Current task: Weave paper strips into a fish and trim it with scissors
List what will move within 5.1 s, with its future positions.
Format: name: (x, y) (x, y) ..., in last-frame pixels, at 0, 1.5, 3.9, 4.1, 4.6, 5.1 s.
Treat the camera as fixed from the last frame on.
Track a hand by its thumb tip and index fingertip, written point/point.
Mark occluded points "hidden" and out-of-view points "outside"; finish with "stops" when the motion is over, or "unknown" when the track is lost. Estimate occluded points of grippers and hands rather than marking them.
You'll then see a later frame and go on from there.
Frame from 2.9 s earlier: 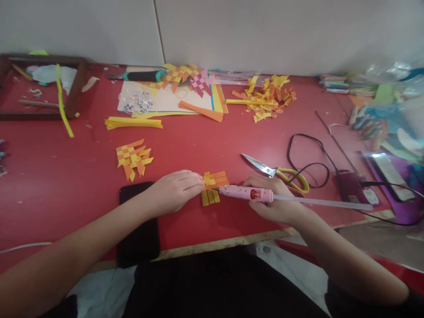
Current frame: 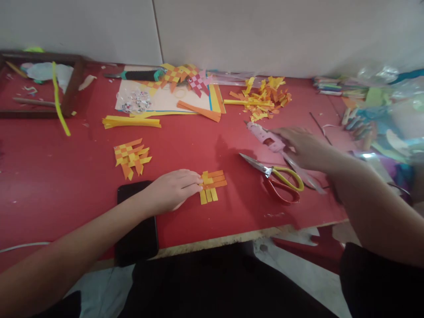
yellow and orange woven paper strips: (207, 182) (207, 183) (208, 184) (210, 179) (201, 169) (225, 160)
pink hot glue gun: hidden (261, 146) (268, 135) (256, 142) stops
left hand: (190, 189)/(202, 190) (194, 189)/(203, 187) (209, 187)/(206, 183) (215, 183)/(212, 178) (209, 168)/(201, 158) (184, 149)/(191, 144)

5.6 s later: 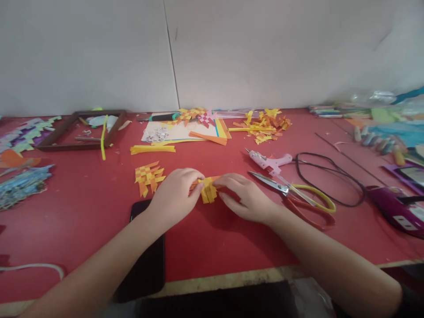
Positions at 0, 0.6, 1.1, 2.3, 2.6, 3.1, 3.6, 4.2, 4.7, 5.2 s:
yellow and orange woven paper strips: (208, 186) (208, 189) (209, 199) (215, 207) (214, 210) (214, 193) (214, 187) (213, 190) stops
left hand: (202, 183)/(204, 181) (204, 188)/(201, 184) (213, 207)/(208, 189) (210, 197)/(207, 187) (212, 207)/(207, 186) (207, 192)/(207, 194) (207, 189)/(211, 187) (208, 187)/(207, 178) (206, 185)/(210, 179) (208, 191)/(211, 175)
right hand: (226, 195)/(214, 188) (221, 190)/(216, 183) (215, 199)/(211, 188) (217, 193)/(216, 196) (215, 204)/(213, 197) (224, 187)/(221, 188) (230, 187)/(224, 190) (225, 191)/(217, 187) (222, 190)/(217, 181) (226, 186)/(222, 177)

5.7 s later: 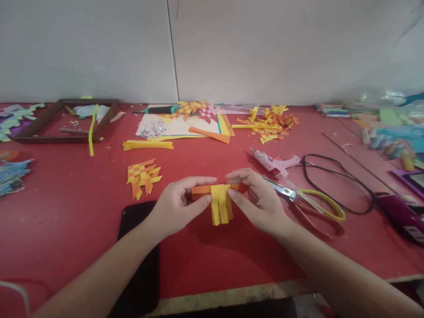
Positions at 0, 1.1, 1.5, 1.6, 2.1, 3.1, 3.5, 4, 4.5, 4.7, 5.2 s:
yellow and orange woven paper strips: (221, 196) (220, 192) (214, 191) (214, 191) (217, 195) (222, 205) (221, 203) (218, 201) (218, 203) (215, 197) (214, 203)
left hand: (213, 197)/(215, 181) (209, 196)/(212, 202) (201, 187)/(201, 181) (202, 187)/(203, 178) (208, 191)/(211, 183) (215, 204)/(221, 196) (213, 198)/(217, 195) (215, 201)/(213, 181) (214, 200)/(214, 186) (211, 193)/(208, 182) (214, 195)/(211, 185)
right hand: (231, 189)/(227, 179) (240, 194)/(243, 172) (239, 187)/(238, 179) (241, 183)/(238, 178) (228, 197)/(229, 194) (229, 201)/(227, 187) (230, 194)/(229, 185) (231, 192)/(228, 185) (231, 192)/(226, 182) (233, 196)/(223, 192) (216, 203)/(214, 197)

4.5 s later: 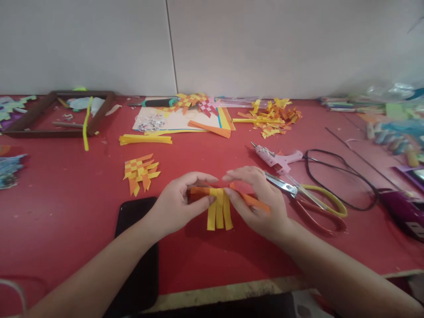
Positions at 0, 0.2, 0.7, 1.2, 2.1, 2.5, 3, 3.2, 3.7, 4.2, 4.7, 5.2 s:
yellow and orange woven paper strips: (218, 200) (215, 193) (214, 200) (217, 196) (218, 200) (209, 196) (210, 200) (209, 200) (218, 204) (219, 198) stops
left hand: (214, 196)/(214, 182) (211, 189)/(208, 178) (214, 191)/(211, 181) (214, 196)/(210, 171) (215, 199)/(217, 189) (210, 186)/(210, 184) (206, 189)/(208, 178) (209, 191)/(209, 182) (208, 177)/(216, 179) (213, 186)/(207, 175) (213, 188)/(210, 182) (214, 188)/(211, 188)
right hand: (232, 188)/(227, 178) (234, 192)/(224, 188) (216, 200)/(214, 193) (225, 189)/(218, 189) (226, 186)/(224, 185) (228, 189)/(229, 168) (219, 204)/(220, 188) (217, 205)/(214, 197) (225, 194)/(223, 181) (227, 188)/(226, 179) (228, 188)/(227, 180) (226, 188)/(229, 183)

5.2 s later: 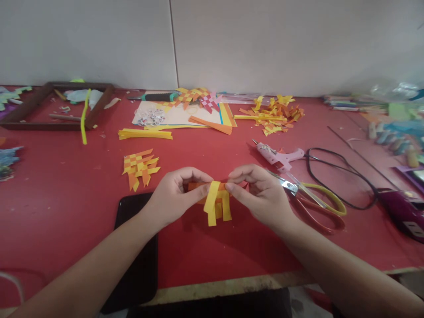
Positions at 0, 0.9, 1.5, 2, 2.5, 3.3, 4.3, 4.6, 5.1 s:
yellow and orange woven paper strips: (217, 195) (216, 198) (214, 200) (210, 185) (208, 179) (212, 182) (209, 179) (211, 187) (217, 201)
pink hot glue gun: (276, 156) (276, 156) (276, 156) (275, 153) (271, 161) (262, 181) (259, 163) stops
left hand: (214, 184)/(211, 184) (214, 186)/(210, 182) (209, 187)/(206, 178) (201, 173)/(197, 167) (197, 168)/(192, 165) (203, 171)/(194, 170) (199, 168)/(191, 167) (202, 175)/(197, 171) (215, 190)/(210, 186)
right hand: (227, 184)/(230, 179) (222, 190)/(223, 182) (265, 156)/(259, 151) (289, 158)/(275, 149) unknown

